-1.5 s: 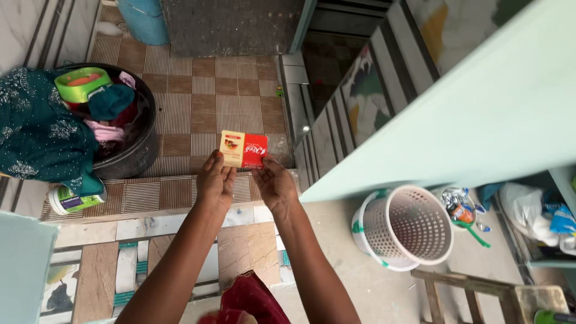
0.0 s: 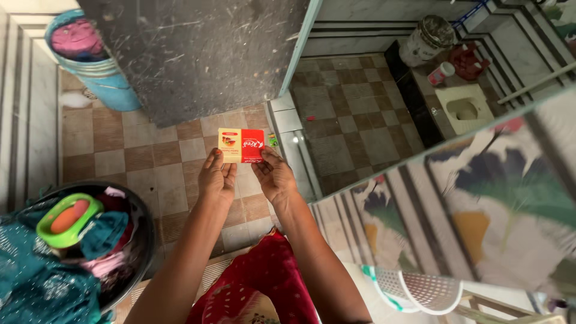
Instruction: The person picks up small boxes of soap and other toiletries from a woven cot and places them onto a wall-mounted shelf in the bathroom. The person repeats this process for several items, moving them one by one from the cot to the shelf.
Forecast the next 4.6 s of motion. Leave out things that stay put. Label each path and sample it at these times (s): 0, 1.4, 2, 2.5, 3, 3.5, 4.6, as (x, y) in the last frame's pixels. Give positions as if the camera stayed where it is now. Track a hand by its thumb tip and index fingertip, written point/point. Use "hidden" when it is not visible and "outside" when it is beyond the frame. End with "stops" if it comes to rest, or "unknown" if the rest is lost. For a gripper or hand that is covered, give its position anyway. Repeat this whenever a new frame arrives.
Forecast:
red and cream soap box: (241, 146) (313, 2) outside outside outside outside hidden
left hand: (220, 152)/(219, 150) (289, 14)/(289, 15) outside outside outside outside (332, 95)/(345, 76)
right hand: (264, 153)/(265, 148) (327, 27)/(324, 27) outside outside outside outside (331, 102)/(358, 90)

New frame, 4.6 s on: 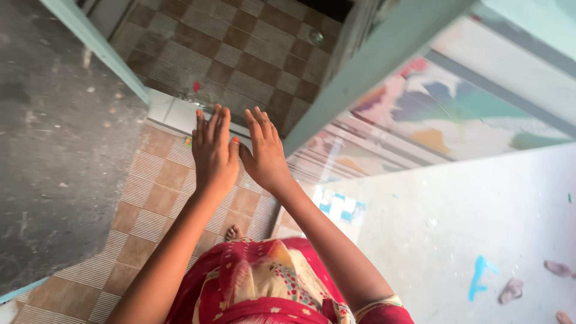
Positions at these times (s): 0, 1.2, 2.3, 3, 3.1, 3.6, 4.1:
left hand: (234, 139)/(224, 110) (462, 227)/(475, 203) (515, 216)/(526, 196) (553, 230)/(568, 212) (558, 229)/(573, 210) outside outside
right hand: (240, 146)/(249, 112) (460, 232)/(490, 215) (522, 221)/(554, 211) (560, 237)/outside (564, 236)/outside outside outside

